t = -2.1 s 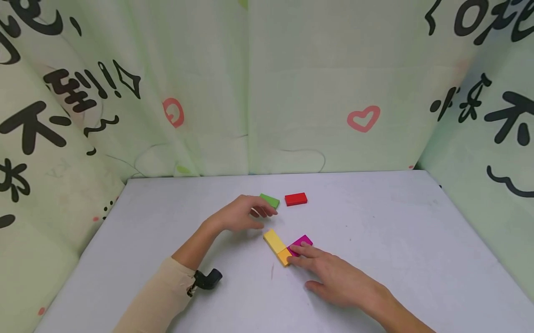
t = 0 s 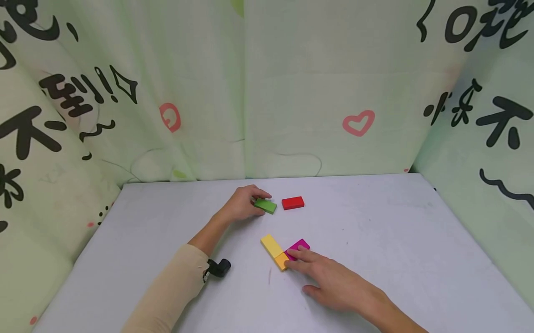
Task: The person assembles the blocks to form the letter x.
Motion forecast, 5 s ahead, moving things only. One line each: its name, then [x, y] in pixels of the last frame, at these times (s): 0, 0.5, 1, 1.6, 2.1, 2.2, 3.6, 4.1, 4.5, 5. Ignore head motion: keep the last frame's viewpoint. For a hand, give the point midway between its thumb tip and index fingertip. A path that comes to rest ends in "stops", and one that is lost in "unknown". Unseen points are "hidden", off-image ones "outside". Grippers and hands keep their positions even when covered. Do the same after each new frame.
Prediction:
green rectangular block: [265, 205] [265, 206] [265, 206] [263, 208] [262, 209] [262, 209] [261, 229] [262, 240] [260, 249] [259, 255]
left hand: [276, 204] [276, 205] [276, 206] [274, 207] [273, 207] [272, 208] [273, 229] [273, 240] [271, 247] [271, 255]

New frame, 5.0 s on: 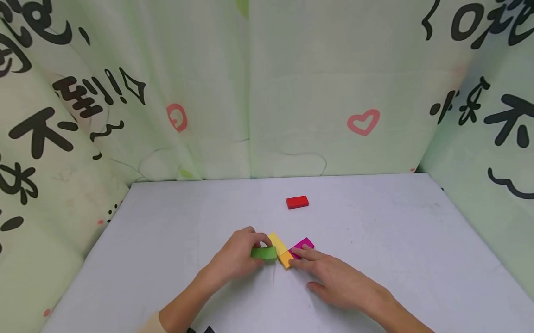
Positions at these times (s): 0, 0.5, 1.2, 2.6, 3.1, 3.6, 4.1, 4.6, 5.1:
green rectangular block: [264, 253] [263, 260] [264, 265] [272, 269] stops
left hand: [275, 253] [274, 259] [272, 265] [282, 271] stops

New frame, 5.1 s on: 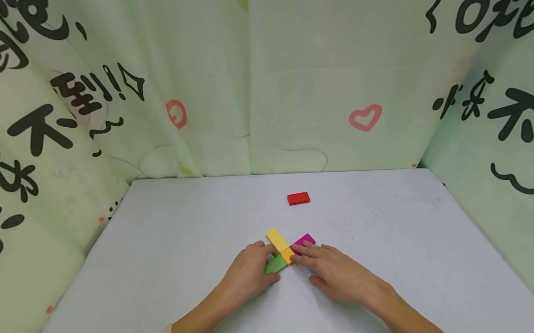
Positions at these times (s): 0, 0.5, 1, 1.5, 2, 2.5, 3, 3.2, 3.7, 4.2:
left hand: [285, 266] [286, 267] [282, 256] stops
right hand: [307, 266] [306, 266] [307, 264] [310, 261] [311, 259] [312, 258] [315, 255] [315, 255] [316, 254] [319, 244]

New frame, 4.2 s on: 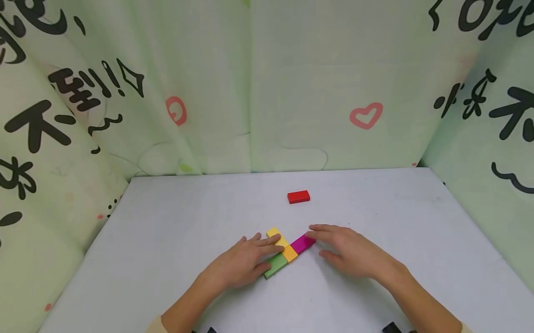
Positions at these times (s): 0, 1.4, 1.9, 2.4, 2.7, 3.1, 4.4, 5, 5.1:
right hand: [320, 243] [312, 204] [313, 196] [310, 194] [308, 195] [307, 196] [307, 196] [310, 200] [310, 200]

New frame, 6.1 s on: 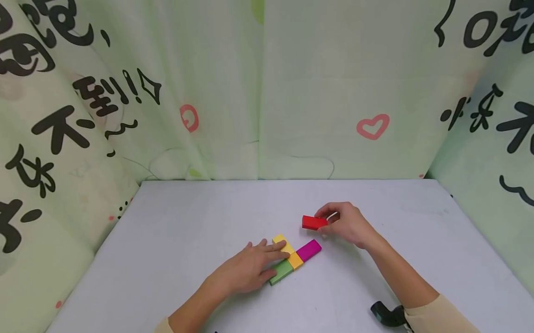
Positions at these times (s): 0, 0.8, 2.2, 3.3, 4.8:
red rectangular block: [315, 223] [315, 242] [317, 274] [312, 276] [311, 278]
right hand: [322, 222] [324, 242] [327, 275] [321, 278] [316, 277]

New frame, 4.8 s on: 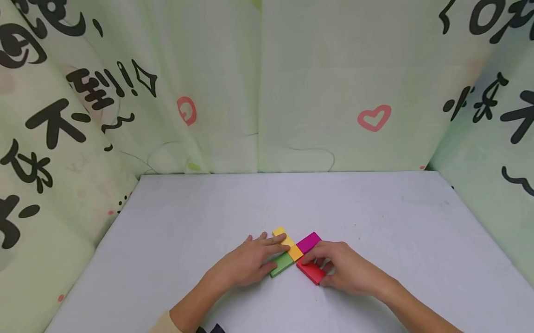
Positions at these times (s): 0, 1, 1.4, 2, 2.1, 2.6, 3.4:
right hand: [316, 270] [313, 272] [313, 272] [313, 271] [313, 270] [322, 251] unknown

